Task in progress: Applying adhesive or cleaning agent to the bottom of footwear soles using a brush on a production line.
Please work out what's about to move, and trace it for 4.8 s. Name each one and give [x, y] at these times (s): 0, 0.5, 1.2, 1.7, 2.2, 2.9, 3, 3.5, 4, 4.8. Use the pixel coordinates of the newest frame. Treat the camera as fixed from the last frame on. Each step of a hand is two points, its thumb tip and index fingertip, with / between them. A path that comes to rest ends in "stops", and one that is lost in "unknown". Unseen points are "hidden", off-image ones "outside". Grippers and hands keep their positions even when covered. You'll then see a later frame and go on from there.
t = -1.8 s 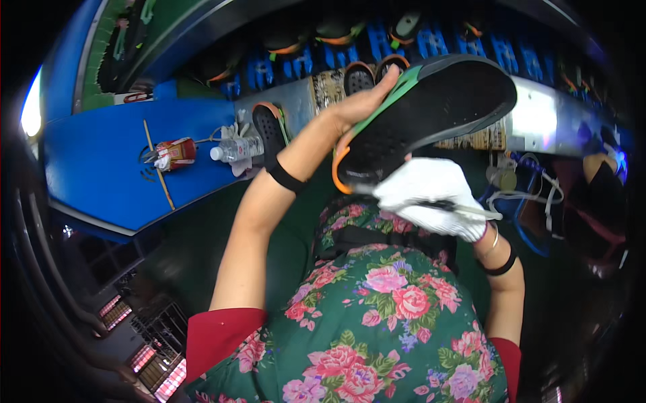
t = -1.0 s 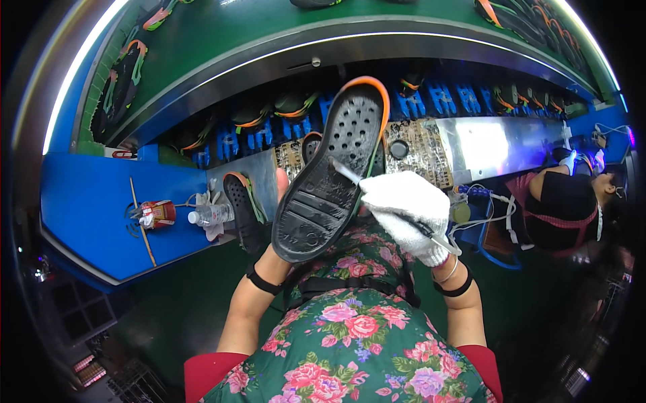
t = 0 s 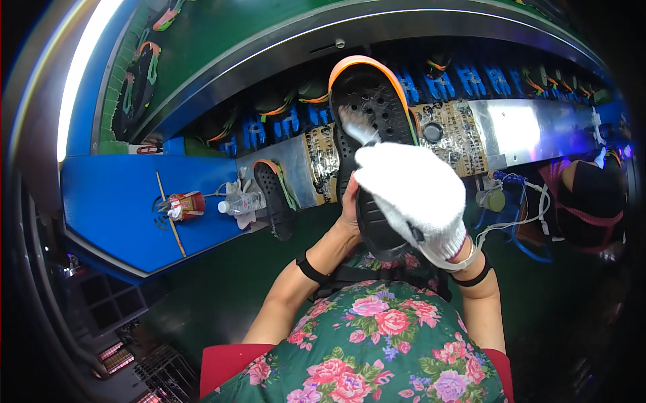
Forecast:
glue brush with feed tube: [382, 156] [378, 179] [383, 195] [375, 229] [383, 212] [371, 244] [376, 222] [377, 207] [393, 163] [392, 173]
black sole with orange and green trim: [376, 156] [340, 144] [332, 129] [329, 130] [345, 127] [399, 139] [401, 138] [369, 130] [284, 130] [175, 52]
left hand: [342, 169]/[386, 157] [304, 155]/[363, 130] [304, 139]/[369, 108] [289, 140]/[359, 102] [295, 139]/[377, 115] [336, 131]/[363, 131] [335, 131]/[362, 132] [329, 131]/[378, 132] [233, 170]/[320, 125] [307, 7]/outside
right hand: [386, 197]/[364, 178] [378, 197]/[366, 185] [376, 217]/[369, 203] [375, 241]/[363, 235] [380, 234]/[375, 228] [378, 266]/[368, 261] [382, 241]/[368, 235] [377, 219]/[376, 214] [399, 176]/[397, 165] [389, 176]/[385, 162]

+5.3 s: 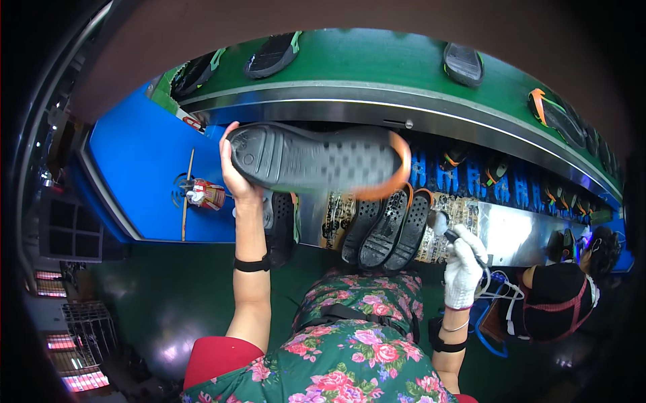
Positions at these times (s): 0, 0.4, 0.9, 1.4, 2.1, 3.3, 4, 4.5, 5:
glue brush with feed tube: [454, 239] [397, 226] [411, 228] [396, 229] [377, 229] [381, 250] [383, 261] [375, 269] [381, 270]
black sole with orange and green trim: [318, 159] [364, 250] [387, 238] [402, 238] [385, 217] [379, 210] [382, 206] [387, 199] [390, 196]
left hand: [225, 141]/[235, 123] [345, 178]/[373, 193] [337, 207]/[398, 229] [344, 219]/[402, 220] [339, 207]/[388, 209] [311, 184]/[389, 205] [305, 175]/[383, 185] [298, 173]/[386, 190] [290, 173]/[385, 192]
right hand: [459, 246]/[463, 232] [401, 240]/[403, 227] [409, 239]/[410, 225] unknown

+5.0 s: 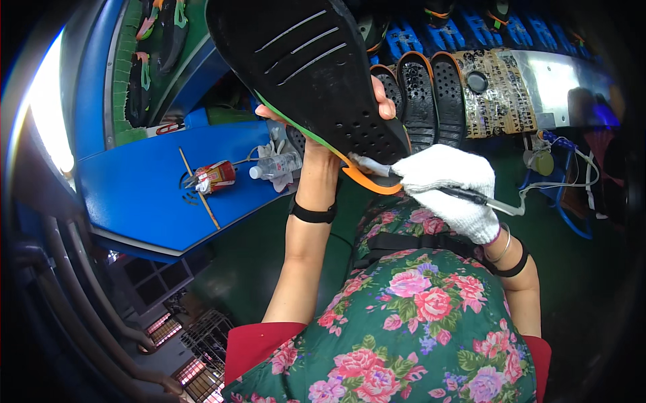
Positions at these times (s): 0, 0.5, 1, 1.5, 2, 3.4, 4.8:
glue brush with feed tube: [409, 178] [408, 189] [407, 186] [420, 184] [422, 180] [406, 206] [437, 105]
black sole with orange and green trim: [313, 81] [312, 72] [332, 66] [335, 69] [330, 72] [423, 114] [396, 101]
left hand: [243, 119]/[360, 75] [240, 121]/[362, 67] [250, 103]/[363, 42] [257, 109]/[360, 51] [262, 102]/[372, 62] [378, 65]/[423, 93] [333, 119]/[403, 102]
right hand: [410, 196]/[405, 186] [412, 203]/[407, 196] [412, 213]/[399, 198] [414, 202]/[406, 192] [419, 194]/[415, 184] [412, 217]/[395, 209] [443, 137]/[424, 115]

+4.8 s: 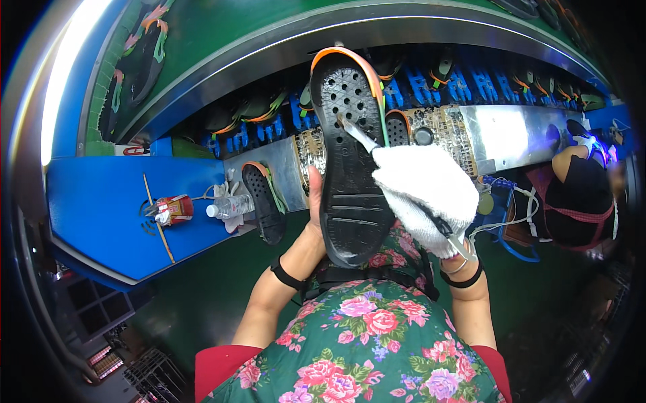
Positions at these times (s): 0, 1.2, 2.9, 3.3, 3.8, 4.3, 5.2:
glue brush with feed tube: [389, 163] [364, 184] [368, 228] [364, 223] [365, 231] [360, 236] [409, 163]
black sole with orange and green trim: [351, 156] [340, 146] [318, 128] [340, 141] [391, 148] [368, 142] [193, 88]
left hand: [294, 167]/[358, 158] [307, 157]/[364, 145] [271, 143]/[348, 108] [283, 147]/[367, 123] [321, 146]/[361, 145] [318, 142]/[356, 138] [137, 119]/[214, 53]
right hand: [390, 189]/[378, 171] [372, 200]/[364, 189] [368, 238]/[363, 231] [372, 242]/[361, 233] [369, 253]/[353, 251] [371, 244]/[369, 238] [417, 173]/[416, 156]

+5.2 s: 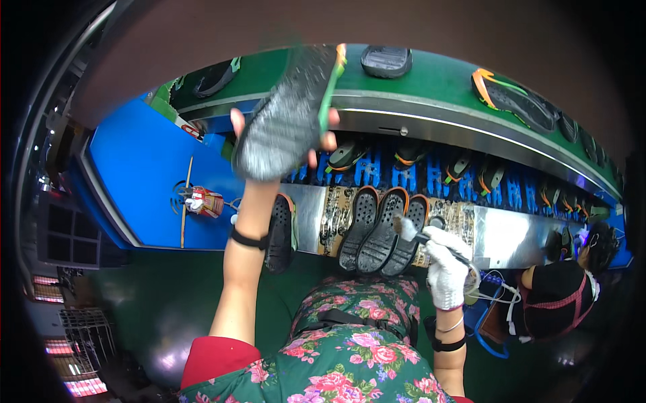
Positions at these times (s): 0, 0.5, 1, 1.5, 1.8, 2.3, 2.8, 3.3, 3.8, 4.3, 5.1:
glue brush with feed tube: [426, 240] [417, 248] [453, 248] [397, 235] [408, 236] [425, 205] [403, 213] [371, 242] [384, 234] [372, 264] [376, 263]
black sole with orange and green trim: [290, 113] [271, 59] stops
black sole with orange and green trim: [387, 60] [375, 70] [335, 126] [363, 261] [373, 253] [393, 238] [389, 238] [377, 226] [368, 222] [373, 217] [371, 210]
left hand: [231, 110]/[317, 93] [359, 67]/[347, 56] [243, 126]/[242, 112] [344, 194]/[368, 210] [331, 224]/[387, 245] [332, 216]/[394, 219] [329, 220]/[383, 217] [332, 215]/[379, 213] [329, 210]/[366, 210] [320, 197]/[385, 217] [301, 185]/[377, 198]
right hand: [430, 249]/[433, 236] [418, 251]/[419, 238] [454, 252]/[457, 240] [399, 246]/[400, 233] [410, 246]/[411, 232] [419, 227]/[418, 208] [391, 257]/[393, 233] [377, 269]/[375, 249] [376, 262]/[372, 245] [369, 276]/[364, 262] [371, 283]/[368, 275]

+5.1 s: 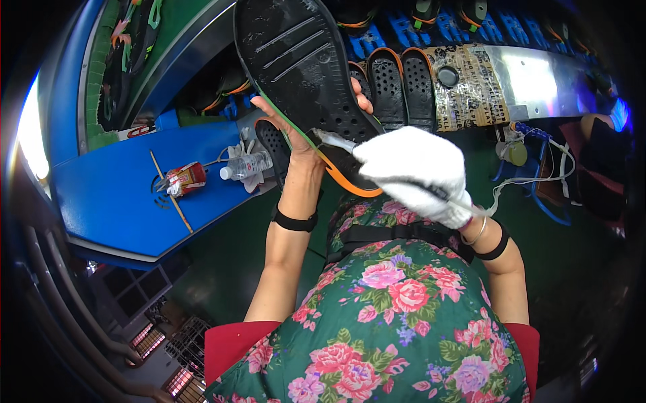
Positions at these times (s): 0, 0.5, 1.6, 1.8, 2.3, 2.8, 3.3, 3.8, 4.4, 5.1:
glue brush with feed tube: [371, 156] [372, 170] [379, 178] [379, 178] [373, 174] [384, 171] [386, 178] [384, 178] [412, 123] [415, 135]
black sole with orange and green trim: [310, 91] [307, 85] [303, 72] [303, 68] [307, 68] [304, 62] [333, 69] [396, 81] [381, 100] [373, 113]
left hand: [244, 106]/[343, 70] [231, 111]/[340, 66] [218, 104]/[330, 44] [220, 100]/[328, 42] [232, 88]/[337, 43] [230, 85]/[331, 27] [235, 69]/[363, 30] [306, 56]/[391, 74] [346, 76]/[391, 78] [311, 117]/[361, 102]
right hand: [378, 184]/[365, 177] [380, 190]/[373, 182] [386, 194]/[375, 187] [381, 200]/[369, 188] [378, 192]/[372, 184] [389, 182]/[384, 174] [387, 193]/[381, 184] [388, 202]/[372, 198] [419, 139]/[414, 127] [413, 153]/[407, 144]

